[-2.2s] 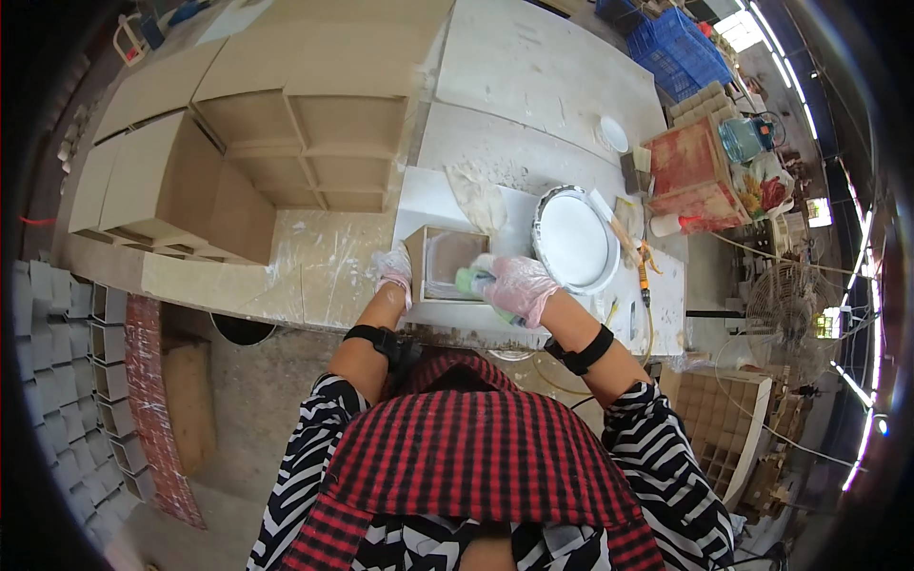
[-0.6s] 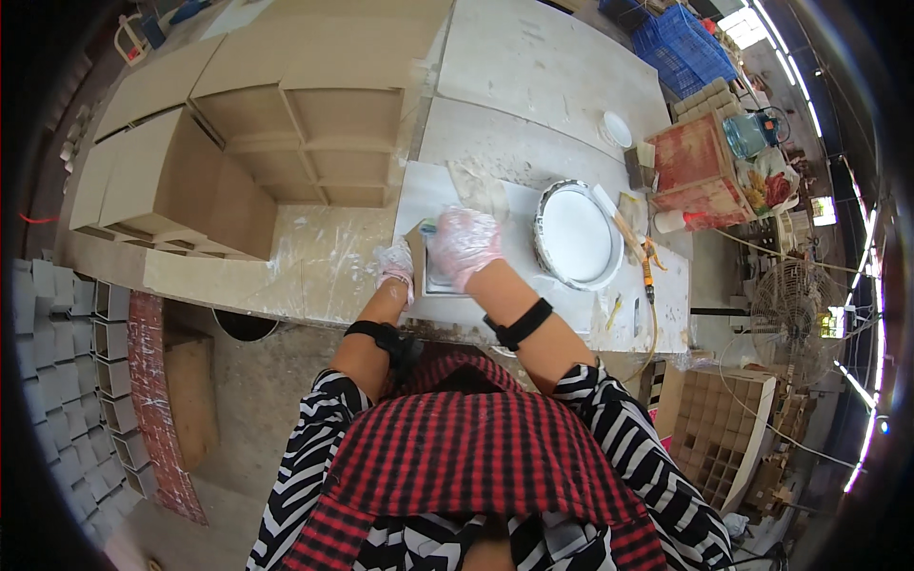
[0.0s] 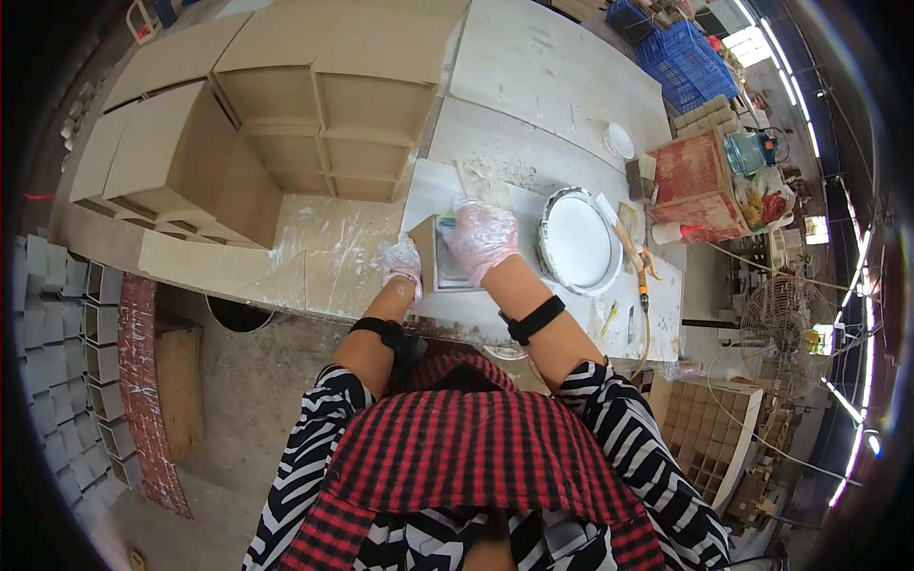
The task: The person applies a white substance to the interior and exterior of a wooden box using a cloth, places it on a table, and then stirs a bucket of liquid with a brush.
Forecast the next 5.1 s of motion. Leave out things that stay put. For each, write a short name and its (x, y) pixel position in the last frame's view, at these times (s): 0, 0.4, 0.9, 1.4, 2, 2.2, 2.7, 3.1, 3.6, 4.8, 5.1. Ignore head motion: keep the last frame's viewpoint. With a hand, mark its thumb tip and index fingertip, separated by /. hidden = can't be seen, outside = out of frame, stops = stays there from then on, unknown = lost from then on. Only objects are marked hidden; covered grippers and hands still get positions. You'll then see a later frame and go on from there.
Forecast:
small wooden box: (440, 257) (436, 253) (447, 256) (435, 256) (445, 255) (441, 255) (460, 250) (462, 253) (457, 259) (479, 272) (479, 269)
green cloth: (447, 224) (436, 222) (457, 224) (445, 237) (463, 233) (451, 227) (484, 226) (513, 236) (502, 265) (499, 295) (498, 302)
left hand: (417, 247)/(398, 241) (409, 237)/(394, 244) (408, 236)/(396, 241) (408, 254)/(393, 251) (414, 258)/(402, 251) (413, 260)/(400, 249) (416, 268)/(408, 249) (416, 220)/(410, 234) (410, 219)/(408, 240) (444, 216)/(439, 238) (441, 213)/(438, 232)
right hand: (451, 225)/(460, 220) (443, 222)/(450, 216) (452, 224)/(469, 217) (438, 255)/(440, 239) (471, 235)/(479, 232) (464, 230)/(466, 224) (497, 234)/(503, 227) (516, 242)/(519, 237) (502, 279)/(505, 276) (513, 319)/(508, 316) (506, 319)/(505, 315)

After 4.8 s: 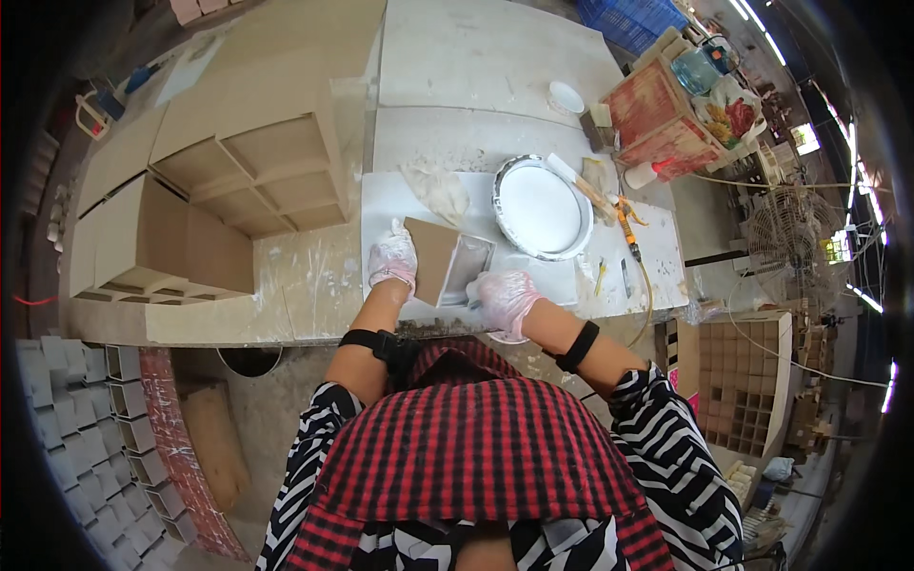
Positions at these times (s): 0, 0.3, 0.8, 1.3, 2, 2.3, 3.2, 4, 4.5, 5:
small wooden box: (447, 263) (447, 260) (423, 254) (410, 247) (405, 243) (422, 252) (417, 245) stops
green cloth: (469, 281) (471, 288) (450, 274) (416, 283) (399, 261) (428, 224) (439, 245) (455, 214) (478, 230) (465, 219)
left hand: (397, 220)/(402, 241) (392, 217)/(400, 236) (375, 226)/(378, 246) (363, 231)/(366, 250) (361, 237)/(369, 253) (368, 239)/(375, 252) (361, 236)/(369, 251) (351, 236)/(366, 249) (383, 232)/(386, 239) (416, 284)/(409, 278)
right hand: (489, 301)/(484, 299) (483, 302)/(482, 299) (445, 287)/(443, 263) (433, 284)/(416, 282) (407, 266)/(395, 264) (442, 231)/(430, 229) (446, 253)/(440, 249) (454, 205)/(448, 189) (473, 222)/(471, 207) (462, 215)/(460, 198)

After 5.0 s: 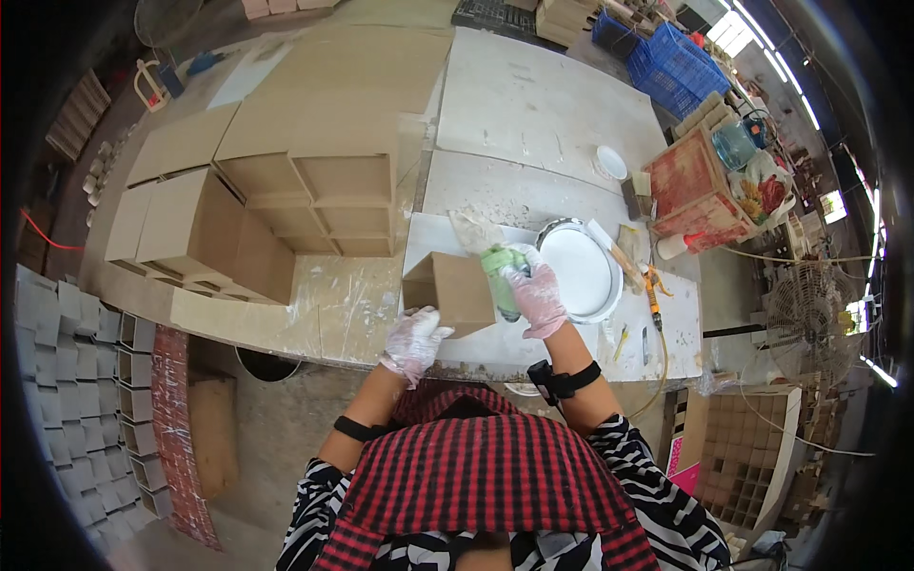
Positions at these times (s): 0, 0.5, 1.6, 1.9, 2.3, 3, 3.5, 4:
green cloth: (503, 274) (475, 270) (447, 339) (432, 330) (470, 305) (408, 329) (427, 264) (496, 275)
left hand: (447, 328)/(441, 320) (450, 345)/(437, 338) (429, 338)/(426, 293) (434, 340)/(424, 290) (433, 356)/(437, 321) (462, 368)/(468, 338) (465, 363)/(471, 336) (470, 365)/(472, 337)
right hand: (501, 270)/(501, 253) (475, 275)/(477, 263) (451, 356)/(439, 345) (448, 343)/(433, 334) (473, 325)/(463, 311) (413, 327)/(406, 321) (438, 259)/(437, 258) (500, 269)/(497, 269)

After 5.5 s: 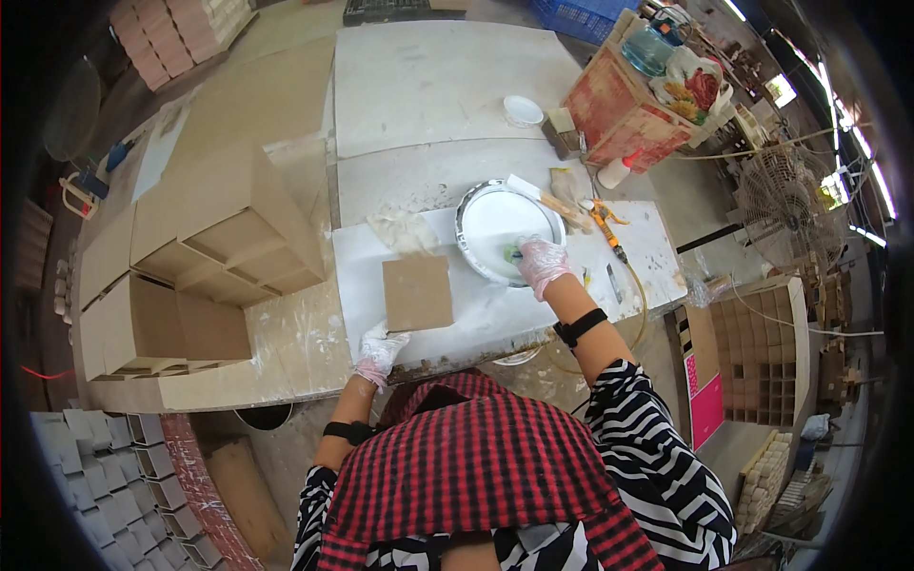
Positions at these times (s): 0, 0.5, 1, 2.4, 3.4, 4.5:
small wooden box: (417, 293) (415, 295) (422, 290) (430, 290) (428, 276) (430, 301)
green cloth: (516, 253) (532, 250) (441, 312) (456, 313) (387, 325) (475, 274)
left hand: (406, 335)/(403, 318) (407, 338)/(397, 316) (413, 325)/(413, 311) (427, 326)/(425, 315) (417, 325)/(414, 309) (414, 285)/(429, 279)
right hand: (520, 260)/(523, 253) (526, 245)/(532, 239) (445, 313)/(433, 304) (449, 327)/(445, 320) (402, 305)/(389, 297) (477, 256)/(477, 250)

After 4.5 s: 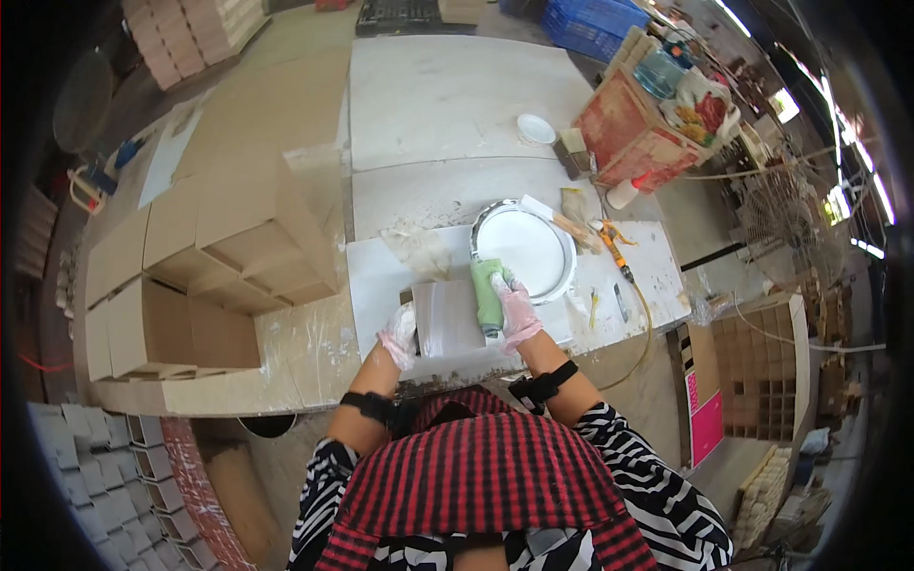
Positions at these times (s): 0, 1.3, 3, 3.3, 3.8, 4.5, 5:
small wooden box: (443, 317) (371, 345) (406, 350) (406, 348) (394, 349) stops
green cloth: (488, 291) (496, 324) (509, 321) stops
wooden-handled paintbrush: (560, 221) (560, 221) (551, 261) (557, 238) (526, 257) (528, 256) (558, 240)
left hand: (427, 301)/(442, 295) (343, 341)/(354, 320) (386, 353)/(390, 331) (386, 352)/(392, 330) (369, 354)/(377, 331) (363, 357)/(369, 333) (373, 348)/(377, 324)
right hand: (491, 273)/(490, 267) (501, 339)/(496, 321) (567, 253)/(561, 246) (569, 236)/(568, 226) (540, 261)/(533, 249) (540, 265)/(530, 253) (568, 243)/(566, 233)

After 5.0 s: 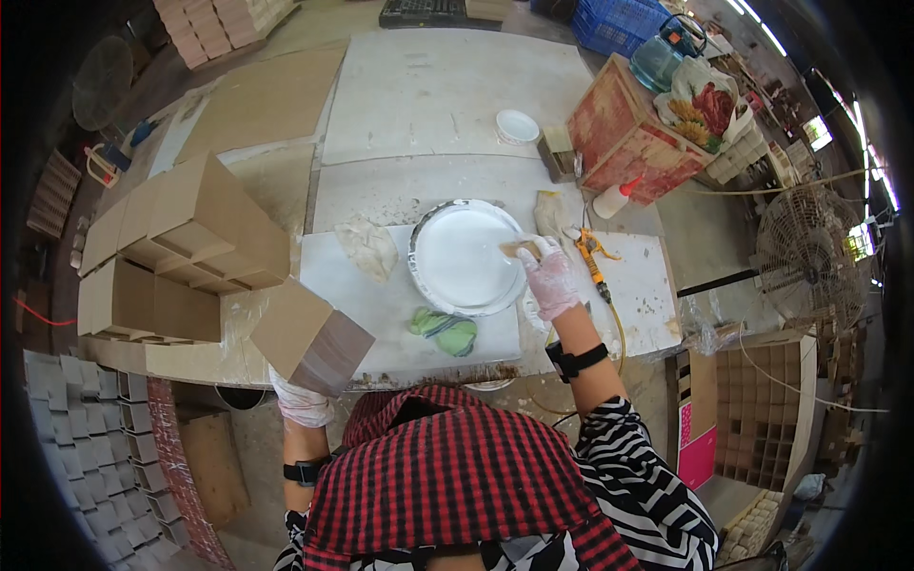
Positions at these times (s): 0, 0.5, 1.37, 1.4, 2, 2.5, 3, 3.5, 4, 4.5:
wooden-handled paintbrush: (516, 248) (465, 268) (477, 283) (481, 284) (466, 257) (521, 245) (522, 231) (517, 224) stops
right hand: (520, 253)/(522, 242) (467, 278)/(460, 264) (482, 287)/(477, 273) (488, 290)/(483, 276) (468, 269)/(463, 253) (573, 246)/(571, 234) (563, 242)/(560, 238) (557, 237)/(554, 232) (557, 232)/(545, 236) (575, 242)/(543, 245)

